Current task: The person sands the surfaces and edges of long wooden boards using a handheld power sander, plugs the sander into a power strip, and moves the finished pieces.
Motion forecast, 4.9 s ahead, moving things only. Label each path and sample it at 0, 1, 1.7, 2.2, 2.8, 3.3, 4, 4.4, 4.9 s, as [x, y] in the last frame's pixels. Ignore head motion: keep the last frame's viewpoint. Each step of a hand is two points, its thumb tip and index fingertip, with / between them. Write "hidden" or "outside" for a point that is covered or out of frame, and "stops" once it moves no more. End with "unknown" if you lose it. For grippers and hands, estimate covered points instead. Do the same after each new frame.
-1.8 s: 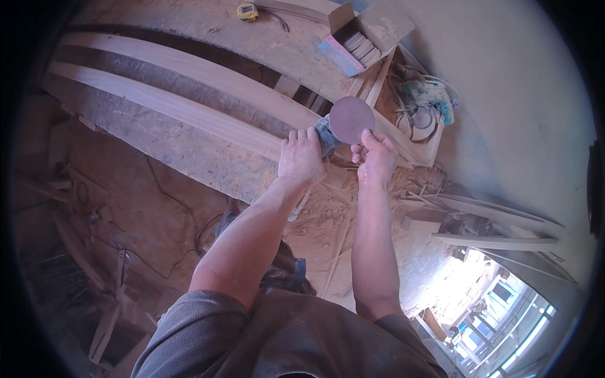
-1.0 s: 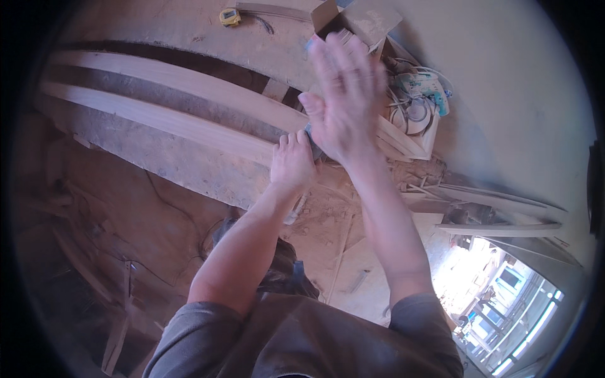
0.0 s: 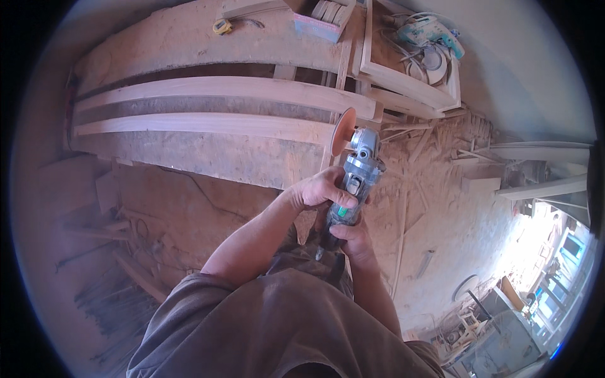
angle grinder with orange pad: [354, 184] [377, 223] [374, 211] [371, 214] [363, 202] [365, 202] [362, 207] [370, 209] [370, 193]
long wooden board: [189, 122] [189, 122] [189, 122] [203, 120] [199, 120] [199, 122] [199, 120] [201, 113] [196, 117]
left hand: [357, 205]/[368, 189] [376, 228]/[381, 223] [373, 195]/[378, 207] [289, 144]/[301, 118] [298, 141]/[305, 123] [297, 142]/[304, 122] [295, 141]/[302, 121] [286, 137]/[294, 117] [283, 139]/[291, 122]
right hand: [336, 231]/[327, 208] [351, 259]/[344, 236] [354, 237]/[353, 222] [345, 232]/[352, 219] [339, 219]/[347, 212] [341, 220]/[348, 211] [339, 224]/[346, 214] [345, 229]/[351, 219] [349, 215]/[356, 204]

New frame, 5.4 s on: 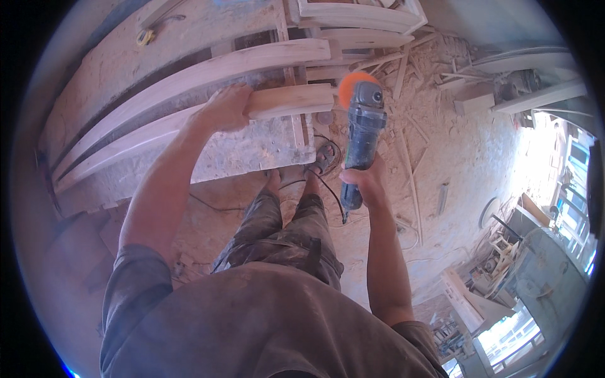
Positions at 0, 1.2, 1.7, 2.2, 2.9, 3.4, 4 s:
angle grinder with orange pad: [362, 140] [371, 159] [359, 168] [378, 185] [365, 174] [359, 168] [355, 160]
long wooden board: [159, 130] [168, 139] [170, 143] [171, 142] [164, 136] stops
left hand: [243, 117]/[245, 102] [246, 125]/[252, 104] [248, 129]/[254, 105] [248, 135]/[255, 117] [242, 133]/[256, 93] stops
right hand: [344, 173]/[349, 157] [354, 186]/[359, 171] [342, 198]/[344, 185] [357, 214]/[364, 201] [345, 203]/[351, 186] [337, 198]/[345, 183] [337, 190]/[343, 174]

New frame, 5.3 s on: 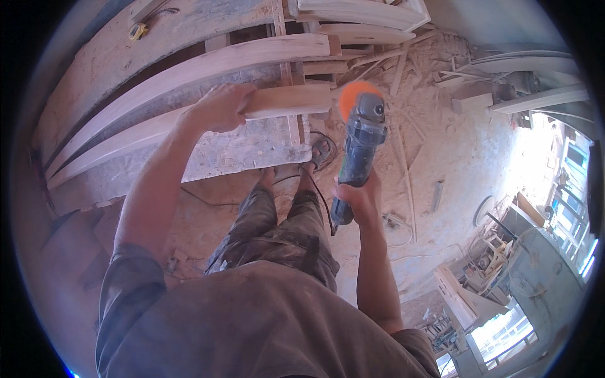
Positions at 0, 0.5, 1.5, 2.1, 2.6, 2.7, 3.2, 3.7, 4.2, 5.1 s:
angle grinder with orange pad: [358, 154] [358, 147] [362, 137] [376, 141] [378, 154] [378, 151] [358, 138] [358, 137] [357, 138] [372, 145]
long wooden board: [155, 130] [154, 127] [154, 128] [159, 139] [141, 151] stops
long wooden board with knot: [161, 80] [161, 80] [161, 80] [161, 80] [152, 87] [154, 87] [155, 109] [152, 108] [152, 108] [155, 102]
left hand: [240, 121]/[250, 91] [242, 119]/[252, 89] [242, 120]/[252, 91] [239, 130]/[250, 107] [257, 71]/[260, 37] [258, 76]/[263, 43] [263, 95]/[268, 71] [261, 96]/[267, 69] [266, 98]/[271, 70] [256, 98]/[258, 71]
right hand: [337, 186]/[345, 166] [339, 181]/[345, 160] [345, 171]/[351, 152] [358, 169]/[361, 151] [360, 185]/[361, 168] [361, 183]/[363, 166] [344, 170]/[347, 152] [341, 171]/[345, 155] [339, 171]/[343, 156] [352, 178]/[356, 162]

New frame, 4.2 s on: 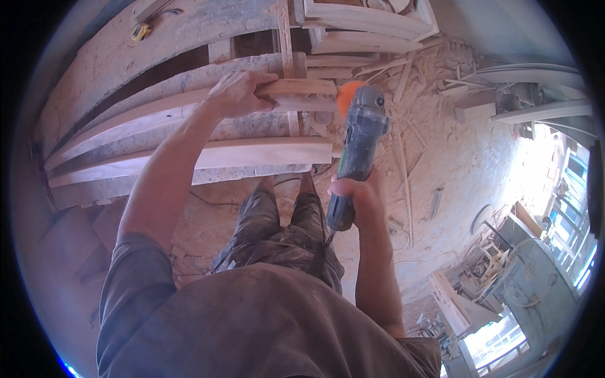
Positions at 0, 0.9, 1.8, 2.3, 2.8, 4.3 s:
angle grinder with orange pad: [357, 154] [371, 160] [361, 144] [371, 141] [373, 143] [359, 152]
long wooden board with knot: [153, 113] [157, 107] [157, 109] [155, 111] [155, 111] [153, 98]
left hand: [269, 107]/[274, 78] [258, 106]/[261, 79] [257, 114]/[264, 85] [256, 115]/[265, 86] [257, 115]/[265, 86] [253, 99]/[267, 65]
right hand: [338, 186]/[343, 170] [350, 192]/[355, 176] [343, 179]/[350, 158] [349, 171]/[354, 152] [352, 173]/[357, 156] [337, 178]/[344, 160]

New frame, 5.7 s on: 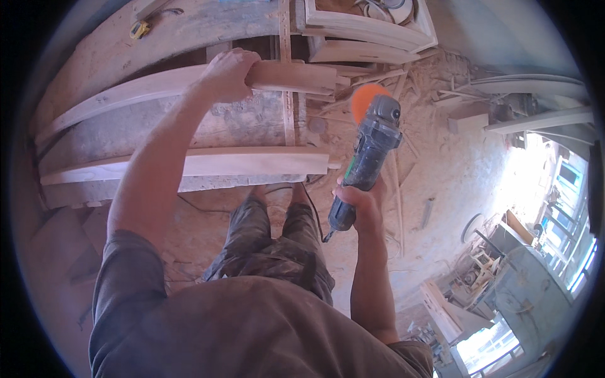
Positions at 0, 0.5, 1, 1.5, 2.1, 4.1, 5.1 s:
angle grinder with orange pad: [367, 161] [362, 142] [368, 140] [372, 131] [385, 158] [327, 290] [354, 292]
long wooden board with knot: [153, 87] [150, 84] [150, 86] [150, 87] [144, 94] hidden [157, 129]
right hand: [343, 190]/[349, 171] [341, 171]/[348, 155] [347, 171]/[354, 152] [351, 158]/[357, 141] [367, 182]/[367, 164] [313, 291]/[312, 283] [331, 300]/[333, 291]

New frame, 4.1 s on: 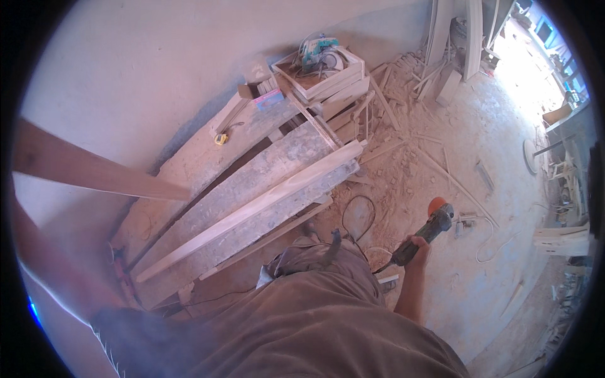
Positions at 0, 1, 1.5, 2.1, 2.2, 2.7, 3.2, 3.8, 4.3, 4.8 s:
angle grinder with orange pad: [425, 232] [434, 204] [399, 147] [384, 137] [385, 137] [384, 139] [386, 140] [380, 128] stops
long wooden board with knot: hidden [255, 207] [264, 180] [270, 171] [272, 170] [271, 171] [271, 171] [260, 169] stops
right hand: [415, 239]/[411, 236] [422, 218]/[422, 216] [393, 163]/[395, 160] [384, 152]/[385, 149] [384, 153]/[385, 149] [383, 154]/[384, 150] [384, 155]/[386, 151] [382, 144]/[380, 139] stops

